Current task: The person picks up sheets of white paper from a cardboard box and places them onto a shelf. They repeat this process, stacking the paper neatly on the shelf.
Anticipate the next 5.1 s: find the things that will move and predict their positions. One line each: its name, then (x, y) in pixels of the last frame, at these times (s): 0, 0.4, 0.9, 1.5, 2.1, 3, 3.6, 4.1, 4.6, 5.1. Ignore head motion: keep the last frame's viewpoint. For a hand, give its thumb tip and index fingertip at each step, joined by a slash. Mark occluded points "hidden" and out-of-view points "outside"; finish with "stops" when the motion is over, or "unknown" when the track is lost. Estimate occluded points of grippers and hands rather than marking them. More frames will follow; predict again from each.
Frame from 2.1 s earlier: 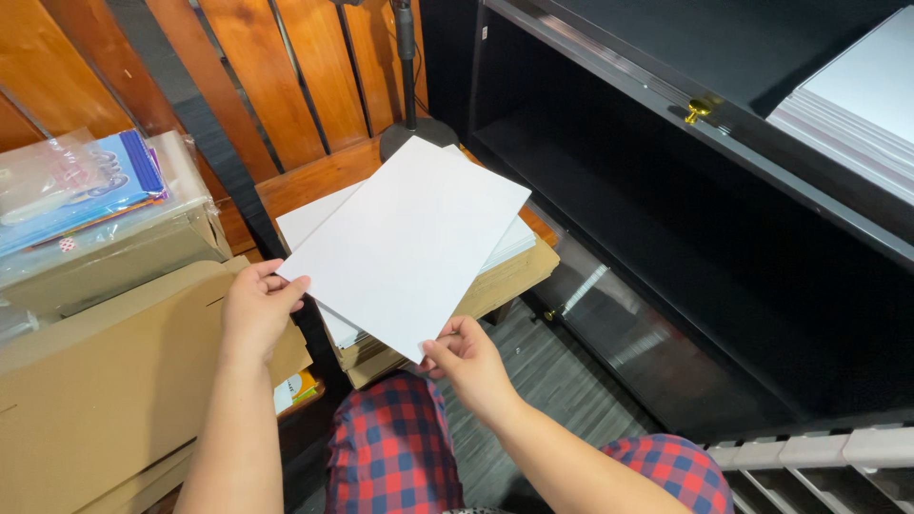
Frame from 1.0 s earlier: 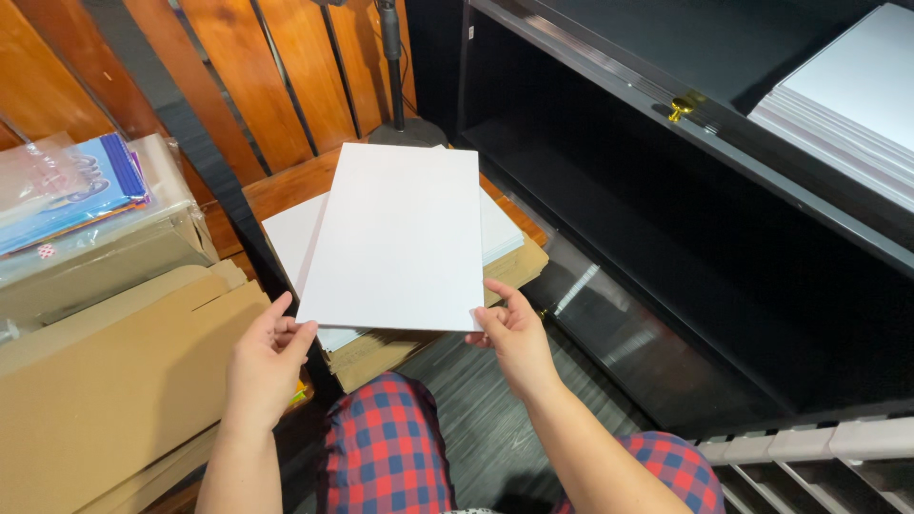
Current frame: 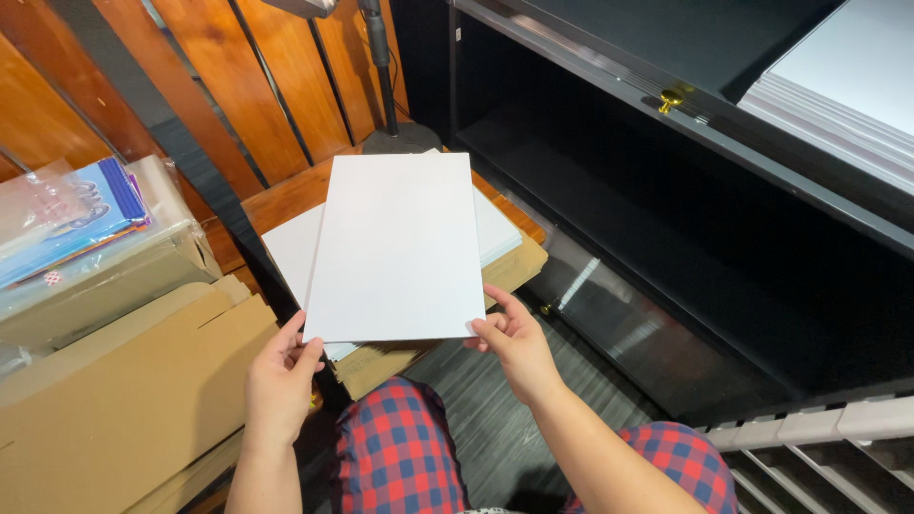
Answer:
white paper sheets: (397, 243) (400, 239) (459, 157) (713, 36) (848, 66) (857, 80) (865, 66) (869, 65) (872, 61) (838, 63)
left hand: (316, 342)/(304, 313) (317, 329)/(304, 305) (372, 266)/(354, 238) (622, 107)/(608, 69) (767, 81)/(749, 57) (760, 100)/(745, 80) (778, 78)/(767, 61) (789, 74)/(779, 62) (789, 76)/(784, 66) (741, 112)/(729, 94)
right hand: (473, 321)/(479, 285) (479, 314)/(480, 282) (566, 257)/(571, 213) (900, 175)/outside outside outside outside outside outside outside

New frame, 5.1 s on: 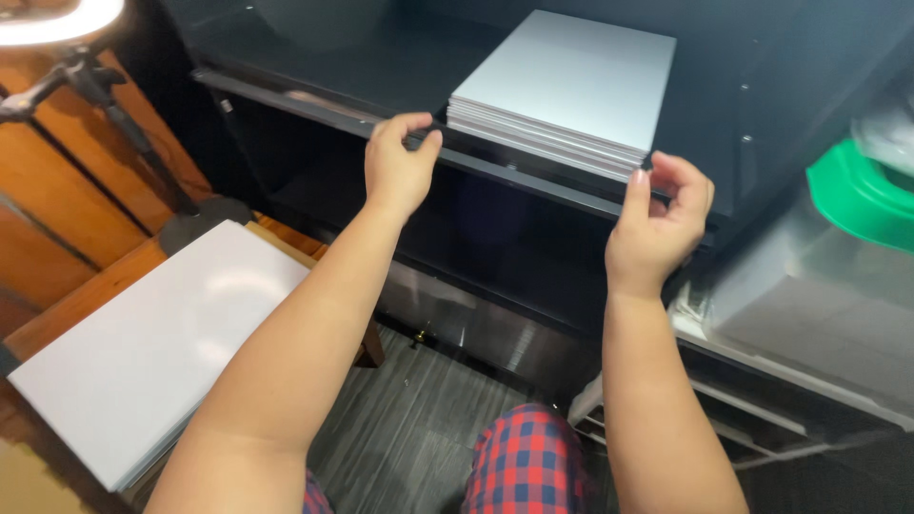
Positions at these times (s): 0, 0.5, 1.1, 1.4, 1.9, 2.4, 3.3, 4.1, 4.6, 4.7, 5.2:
white paper sheets: hidden hidden hidden hidden hidden hidden hidden (206, 304) (238, 293) (241, 292) (236, 299)
flat cardboard boxes topped with white paper: (171, 350) (171, 350) (171, 350) (171, 350) (185, 357) (176, 361) (216, 333) (195, 339) stops
left hand: (437, 135)/(428, 122) (186, 297)/(168, 281) (98, 494)/(38, 481) (89, 473)/(44, 455) outside outside/(153, 511) (169, 480)/(199, 472) (114, 408)/(124, 426) (109, 339)/(90, 328) stops
right hand: (642, 174)/(656, 159) (381, 276)/(374, 266) (302, 370)/(323, 335) (304, 365)/(326, 333) (340, 303)/(357, 304) (331, 299)/(343, 296) (376, 280)/(381, 284) (369, 272)/(374, 265) (257, 349)/(257, 332) (258, 348)/(258, 329) (263, 348)/(265, 330)

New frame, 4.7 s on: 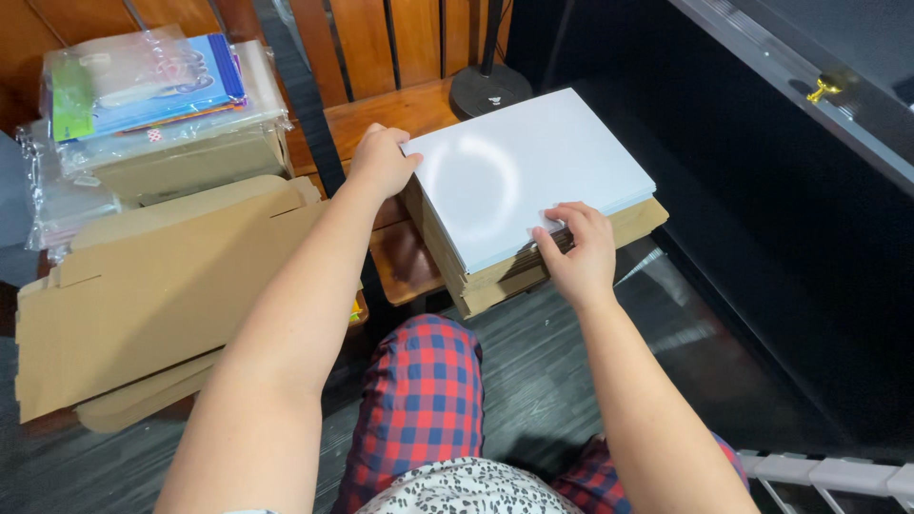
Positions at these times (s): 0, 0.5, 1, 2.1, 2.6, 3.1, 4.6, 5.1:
white paper sheets: (526, 171) (522, 175) (522, 174) (525, 172) (539, 183) (550, 198) (602, 166) (833, 51)
left hand: (418, 159)/(407, 141) (417, 161)/(406, 143) (417, 158)/(404, 140) (462, 222)/(454, 218) (517, 263)/(508, 255) (446, 222)/(418, 202) (502, 235)/(495, 191) (648, 162)/(657, 70)
right hand: (534, 231)/(546, 215) (539, 234)/(548, 219) (538, 233)/(547, 220) (489, 265)/(475, 276) (544, 269)/(551, 256) (580, 291)/(605, 255) (671, 275)/(682, 228) (902, 252)/outside

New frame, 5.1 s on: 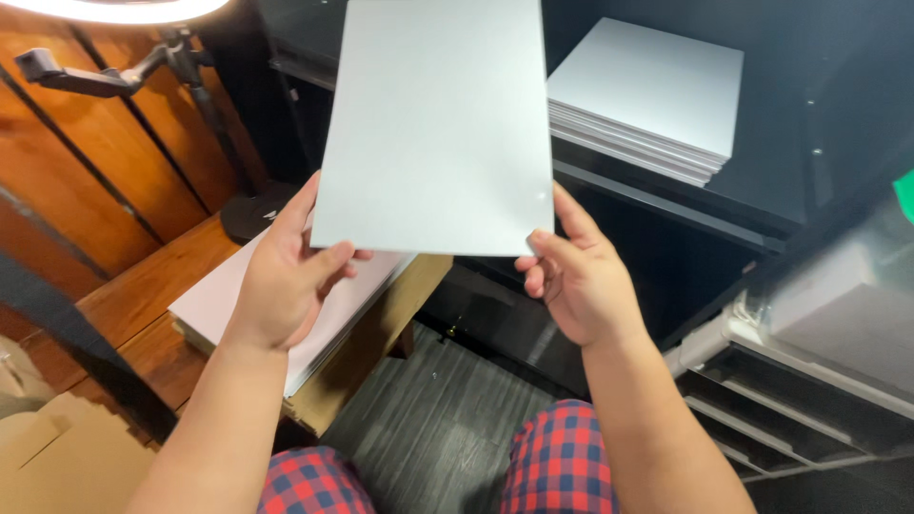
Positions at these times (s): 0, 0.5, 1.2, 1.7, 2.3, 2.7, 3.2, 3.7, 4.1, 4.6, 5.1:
white paper sheets: (437, 121) (626, 65) (681, 59) (681, 65) (679, 71) (683, 70) (682, 69) (684, 68) (532, 103) stops
left hand: (348, 246)/(323, 175) (509, 113)/(497, 70) (575, 77)/(560, 47) (574, 83)/(560, 55) (567, 92)/(555, 71) (564, 92)/(550, 78) (569, 92)/(549, 79) (564, 96)/(535, 72) (585, 157)/(590, 108) (582, 257)/(587, 209) (256, 343)/(246, 329)
right hand: (533, 236)/(538, 180) (688, 164)/(701, 126) (724, 126)/(736, 108) (722, 122)/(732, 110) (710, 145)/(725, 130) (708, 144)/(728, 131) (716, 147)/(736, 139) (713, 156)/(736, 147) (697, 171)/(709, 146) (670, 190)/(698, 163) (456, 295)/(455, 282)

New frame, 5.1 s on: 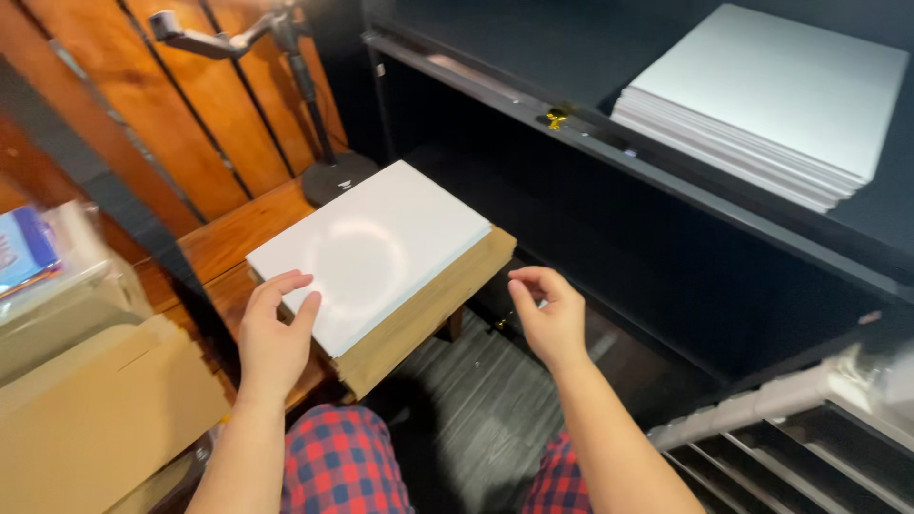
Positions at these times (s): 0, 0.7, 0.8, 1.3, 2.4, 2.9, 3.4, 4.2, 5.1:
white paper sheets: (368, 251) (368, 251) (368, 251) (368, 251) (371, 250) (375, 249) (372, 249) (373, 248) (380, 270)
left hand: (317, 297)/(311, 282) (315, 323)/(302, 305) (315, 322)/(303, 303) (318, 326)/(305, 307) (265, 271)/(249, 251) (271, 271)/(256, 250) (271, 271)/(256, 249) (265, 251)/(258, 240) (277, 299)/(273, 295)
right hand: (512, 284)/(513, 271) (393, 321)/(391, 296) (399, 314)/(398, 292) (410, 312)/(397, 294) (414, 323)/(402, 298) (413, 323)/(401, 297) (413, 323)/(403, 298) (415, 313)/(427, 273) (433, 321)/(452, 285)

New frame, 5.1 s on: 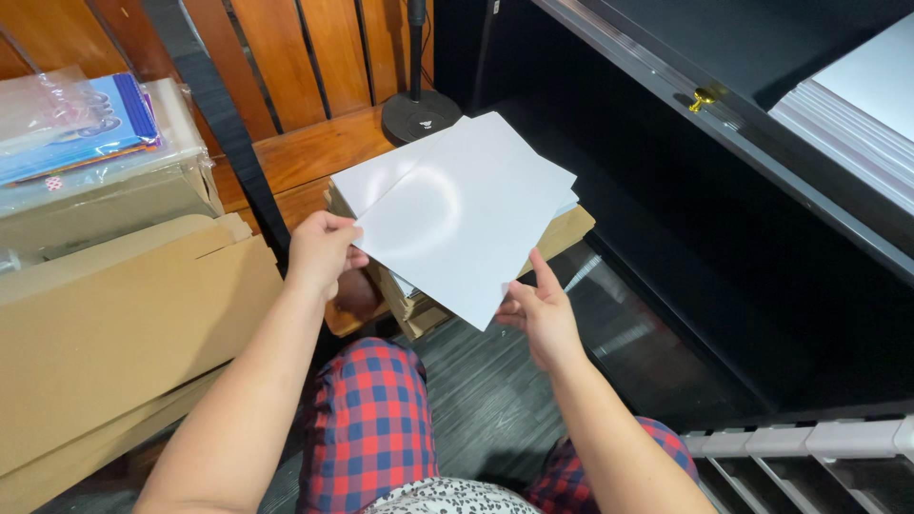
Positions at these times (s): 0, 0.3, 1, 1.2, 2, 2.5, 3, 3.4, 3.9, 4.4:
white paper sheets: (468, 221) (471, 225) (485, 227) (486, 226) (495, 203) (592, 121) (867, 81) outside outside outside
left hand: (357, 228)/(351, 224) (373, 265)/(373, 266) (401, 291)/(394, 275) (406, 284)/(403, 264) (410, 268)/(402, 230) (475, 207)/(482, 128) (718, 122)/(738, 52) (863, 63)/(868, 19) (895, 46)/(890, 10) (879, 66)/(874, 32)
right hand: (512, 284)/(533, 253) (536, 279)/(553, 246) (553, 278)/(556, 254) (558, 296)/(561, 265) (574, 278)/(579, 236) (692, 244)/(698, 181) outside outside outside outside

